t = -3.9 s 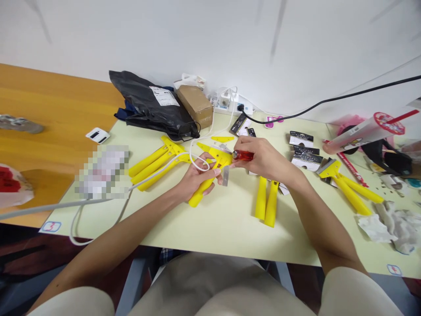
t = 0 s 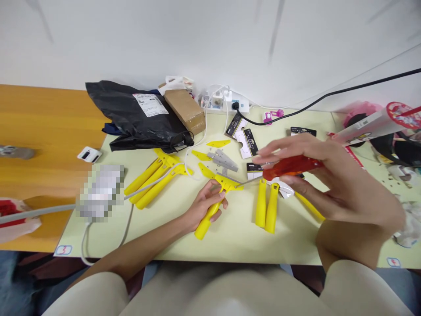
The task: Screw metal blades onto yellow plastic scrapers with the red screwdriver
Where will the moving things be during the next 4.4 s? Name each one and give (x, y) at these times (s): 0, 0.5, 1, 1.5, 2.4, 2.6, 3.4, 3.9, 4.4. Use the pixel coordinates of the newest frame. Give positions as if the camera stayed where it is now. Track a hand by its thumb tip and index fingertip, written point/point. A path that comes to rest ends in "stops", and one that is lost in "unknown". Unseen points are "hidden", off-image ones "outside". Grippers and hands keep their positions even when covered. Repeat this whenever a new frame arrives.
red screwdriver: (278, 169) (280, 175) (275, 175) (275, 176) (271, 170) (273, 169) (272, 171) (267, 174) (263, 173)
yellow plastic scraper: (213, 205) (213, 203) (211, 203) (211, 202) (206, 197) (205, 196) (205, 197) (201, 193) (200, 191)
left hand: (226, 194)/(220, 190) (224, 193)/(217, 187) (223, 193)/(215, 184) (223, 193)/(214, 182) (217, 186)/(207, 177) (216, 185)/(206, 177) (216, 186)/(206, 176) (213, 184)/(202, 173) (210, 182)/(199, 170)
right hand: (280, 189)/(269, 159) (277, 186)/(275, 166) (269, 191)/(267, 170) (259, 190)/(269, 170) (264, 184)/(273, 166) (268, 185)/(271, 160) (255, 186)/(267, 164) (261, 191)/(266, 170) (255, 188)/(255, 161)

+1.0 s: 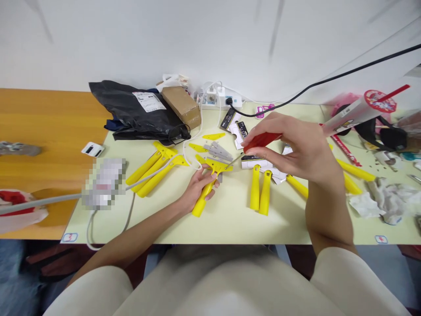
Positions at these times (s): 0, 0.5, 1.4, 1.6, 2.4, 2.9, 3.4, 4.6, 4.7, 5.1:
red screwdriver: (255, 144) (257, 147) (252, 140) (253, 138) (253, 142) (249, 143) (245, 141) (246, 143) (245, 148) (240, 135)
yellow plastic scraper: (207, 186) (207, 186) (202, 181) (202, 180) (202, 181) (198, 178) (197, 176) (189, 166) (189, 166) (185, 163)
left hand: (218, 175)/(211, 171) (218, 176)/(210, 169) (212, 170)/(204, 164) (211, 169)/(202, 164) (211, 170)/(202, 163) (208, 168)/(199, 160) (206, 166)/(195, 158) (196, 158)/(187, 149) (196, 156)/(188, 150) (191, 152)/(182, 149)
right hand: (252, 160)/(247, 138) (246, 162)/(250, 140) (249, 155)/(251, 133) (251, 155)/(250, 128) (242, 158)/(248, 134) (246, 162)/(246, 137) (240, 158)/(236, 128) (241, 160)/(250, 138) (242, 164)/(247, 147) (238, 145)/(242, 125)

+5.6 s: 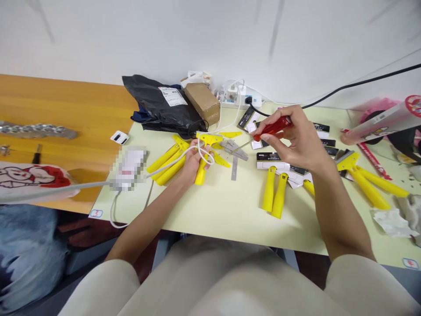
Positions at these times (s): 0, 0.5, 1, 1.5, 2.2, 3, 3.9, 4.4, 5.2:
red screwdriver: (264, 132) (289, 128) (281, 130) (275, 135) (281, 135) (279, 134) (273, 144) (255, 150) (254, 149)
yellow plastic scraper: (203, 159) (214, 170) (215, 172) (215, 177) stops
left hand: (212, 148)/(203, 144) (225, 162)/(219, 154) (228, 166)/(223, 157) (229, 161)/(225, 160) (227, 161)/(223, 161) (225, 161)/(224, 158) (229, 164)/(224, 166) (229, 162)/(223, 164) (231, 165)/(222, 161)
right hand: (261, 141)/(268, 123) (286, 137)/(317, 109) (276, 142)/(300, 113) (270, 152)/(292, 119) (276, 146)/(301, 118) (275, 143)/(296, 117) (264, 160)/(285, 125) (255, 160)/(255, 130) (245, 159)/(243, 137)

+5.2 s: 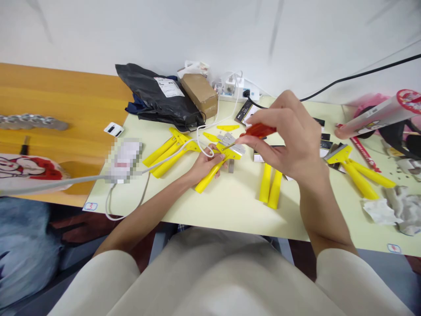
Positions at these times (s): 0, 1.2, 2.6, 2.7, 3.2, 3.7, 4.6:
red screwdriver: (252, 134) (268, 128) outside outside (322, 94) (352, 77) (265, 113)
yellow plastic scraper: (214, 169) (214, 169) (269, 75) (265, 70) (253, 75) (241, 64) (213, 40)
left hand: (228, 156)/(220, 153) (227, 155)/(218, 152) (280, 82)/(263, 81) (273, 81)/(258, 77) (247, 95)/(240, 61) unknown
right hand: (243, 145)/(241, 121) (263, 146)/(266, 118) outside outside (368, 52)/(337, 91) (383, 69)/(360, 77) (260, 132)/(269, 125)

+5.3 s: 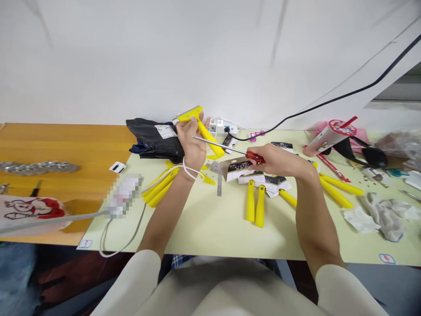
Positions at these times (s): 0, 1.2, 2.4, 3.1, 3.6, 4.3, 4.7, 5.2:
red screwdriver: (247, 155) (250, 152) (255, 135) (234, 163) (255, 155) (218, 160) (225, 155) (220, 159)
yellow plastic scraper: (203, 130) (241, 182) (236, 180) (234, 198) (228, 204) stops
yellow plastic scraper: (160, 194) (160, 194) (160, 194) (160, 194) (175, 181) (165, 203) (151, 194) (145, 195)
black and white card sleeve: (238, 169) (236, 166) (233, 157) (233, 177) (237, 175) stops
metal blade: hidden hidden hidden hidden hidden (214, 166) (215, 165) (205, 171)
left hand: (197, 115)/(191, 121) (229, 155)/(224, 152) (218, 152)/(222, 143) (223, 187)/(220, 181) (175, 185)/(175, 176) (197, 180)/(196, 180) (197, 180)/(197, 180) (208, 185)/(212, 177)
right hand: (251, 166)/(257, 164) (249, 164)/(259, 162) (242, 156)/(259, 151) (238, 177)/(243, 168) (255, 167)/(268, 162) (218, 172)/(223, 168) (222, 167)/(230, 165) (208, 174)/(225, 169)

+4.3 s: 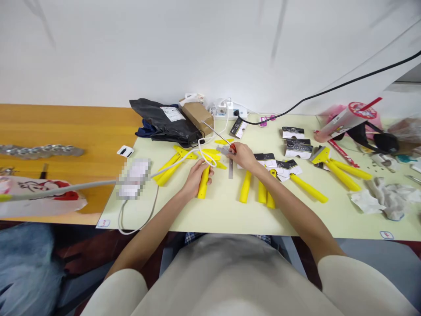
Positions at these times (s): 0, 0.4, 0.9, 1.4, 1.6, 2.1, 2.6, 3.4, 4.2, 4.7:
red screwdriver: (230, 145) (239, 139) (236, 142) (228, 146) (231, 148) (229, 149) (228, 149) (229, 152) (242, 148) (232, 150)
yellow plastic scraper: (205, 178) (204, 176) (210, 181) (203, 181) (200, 185) (199, 189) (202, 189) (199, 188) (200, 190) (198, 192)
metal blade: (225, 151) (227, 150) (220, 154) (219, 160) (217, 162) (214, 162) (214, 164) (215, 167) (224, 168) (220, 171)
left hand: (212, 164)/(209, 164) (212, 163)/(210, 164) (224, 168)/(226, 161) (216, 157)/(216, 161) (218, 163)/(216, 164) (218, 166)/(220, 169) (221, 170)/(222, 169) (222, 179)/(223, 178) (224, 180)/(225, 182) (223, 179)/(226, 185)
right hand: (229, 156)/(235, 153) (234, 152)/(244, 149) (224, 157)/(241, 153) (221, 160)/(231, 159) (221, 161)/(232, 160) (217, 163)/(230, 161) (215, 162)/(230, 161) (215, 164)/(229, 162) (225, 157)/(239, 157) (218, 160)/(233, 159)

